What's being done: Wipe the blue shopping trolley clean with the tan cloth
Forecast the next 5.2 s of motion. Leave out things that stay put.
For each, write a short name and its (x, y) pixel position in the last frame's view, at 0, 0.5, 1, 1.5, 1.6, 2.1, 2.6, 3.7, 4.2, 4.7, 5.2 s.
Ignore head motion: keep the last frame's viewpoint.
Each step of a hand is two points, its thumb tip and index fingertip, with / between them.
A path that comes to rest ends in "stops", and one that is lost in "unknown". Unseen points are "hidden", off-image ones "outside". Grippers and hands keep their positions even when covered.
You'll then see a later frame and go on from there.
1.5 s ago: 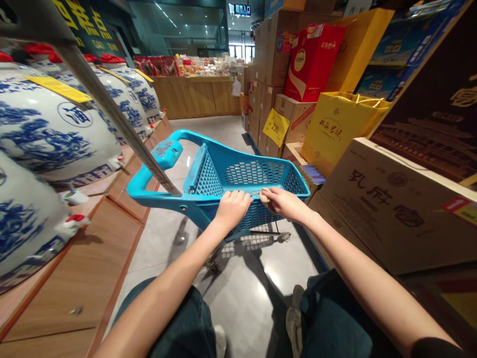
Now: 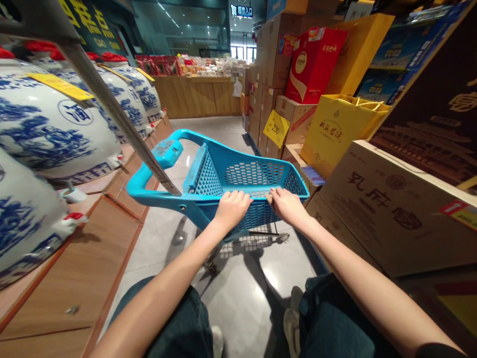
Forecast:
tan cloth: (271, 201) (284, 201) (277, 201) (278, 203) (277, 202) (280, 203) (291, 205) (276, 202) (276, 202) (274, 203) (272, 203)
right hand: (272, 199)/(271, 195) (274, 200)/(269, 195) (276, 199)/(272, 197) (278, 199)/(276, 200) (275, 198)/(275, 200) (275, 197)/(280, 203) (284, 197)/(289, 206) (275, 199)/(275, 202) (277, 200)/(273, 201) (276, 200)/(274, 201) (275, 201)/(270, 200)

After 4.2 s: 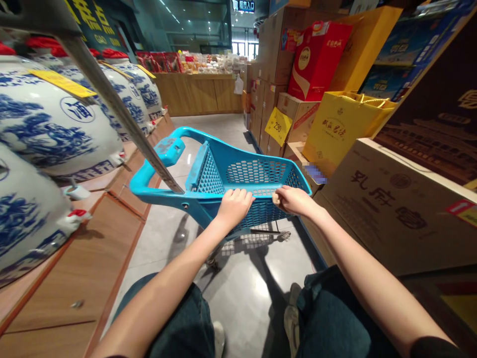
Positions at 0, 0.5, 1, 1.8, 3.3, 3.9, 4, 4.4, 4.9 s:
tan cloth: (277, 200) (276, 201) (274, 201) (267, 202) (254, 199) (215, 202) (211, 201) (248, 202) (225, 202)
left hand: (254, 198)/(246, 201) (254, 198)/(246, 201) (253, 198)/(246, 201) (253, 198)/(246, 201) (252, 200)/(251, 196) (213, 198)/(213, 194) (209, 197)/(208, 193) (244, 201)/(243, 198) (221, 201)/(224, 197)
right hand: (279, 198)/(275, 199) (278, 198)/(276, 199) (276, 199)/(272, 199) (268, 197)/(267, 200) (264, 196)/(264, 199) stops

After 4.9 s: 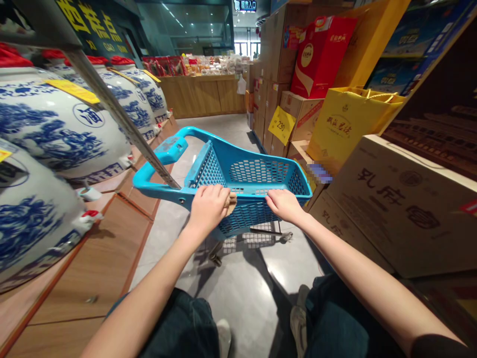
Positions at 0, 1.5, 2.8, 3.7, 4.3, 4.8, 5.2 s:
tan cloth: (230, 202) (196, 197) (194, 201) (202, 200) (205, 200) (221, 201) (223, 201)
left hand: (225, 201)/(228, 197) (219, 196)/(217, 196) (207, 194)/(210, 194) (213, 194)/(215, 194) (219, 194)/(219, 194) (229, 198)/(230, 195) (230, 199)/(230, 195)

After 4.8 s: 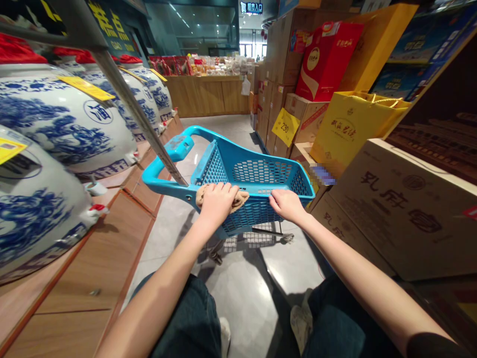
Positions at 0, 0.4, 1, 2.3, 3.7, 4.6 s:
tan cloth: (225, 199) (227, 199) (210, 197) (241, 207) (279, 209) (276, 213)
left hand: (234, 196)/(234, 194) (234, 197)/(235, 194) (218, 189)/(219, 187) (236, 197)/(235, 193) (239, 193)/(233, 197) (255, 203)/(257, 194)
right hand: (270, 197)/(272, 200) (270, 197)/(272, 200) (269, 196)/(268, 195) (240, 203)/(241, 198) (270, 200)/(271, 204) (271, 203)/(263, 197)

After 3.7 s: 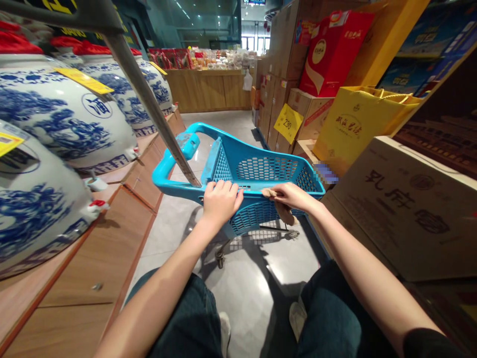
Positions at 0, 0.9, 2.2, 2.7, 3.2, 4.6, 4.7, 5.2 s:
left hand: (241, 190)/(234, 194) (257, 201)/(259, 192) (254, 204)/(260, 192) (253, 205)/(260, 192) (250, 204)/(257, 192) (257, 197)/(257, 191) (256, 198)/(257, 191) (261, 205)/(267, 192)
right hand: (272, 198)/(272, 202) (273, 201)/(265, 195) (283, 197)/(279, 199) (278, 198)/(281, 201) (283, 198)/(287, 202) (285, 197)/(287, 199) (290, 198)/(292, 199) (287, 200)/(288, 201)

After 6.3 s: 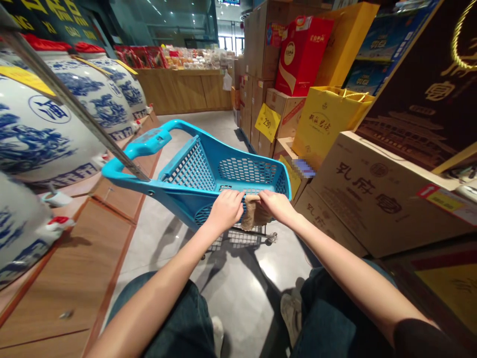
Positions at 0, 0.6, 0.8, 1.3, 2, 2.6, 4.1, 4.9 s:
tan cloth: (255, 212) (250, 212) (254, 211) (246, 213) (253, 209) (201, 206) (179, 195) (224, 210)
left hand: (241, 203)/(245, 194) (239, 201)/(245, 197) (236, 198)/(239, 191) (237, 200)/(242, 189) (251, 200)/(249, 199) (196, 192)/(201, 190) (188, 195)/(197, 185) (232, 196)/(232, 193)
right hand: (259, 201)/(261, 201) (252, 200)/(252, 200) (256, 200)/(257, 201) (246, 203)/(241, 186) (263, 190)/(265, 197) (262, 191)/(263, 198) (241, 210)/(234, 191) (239, 195)/(236, 195)

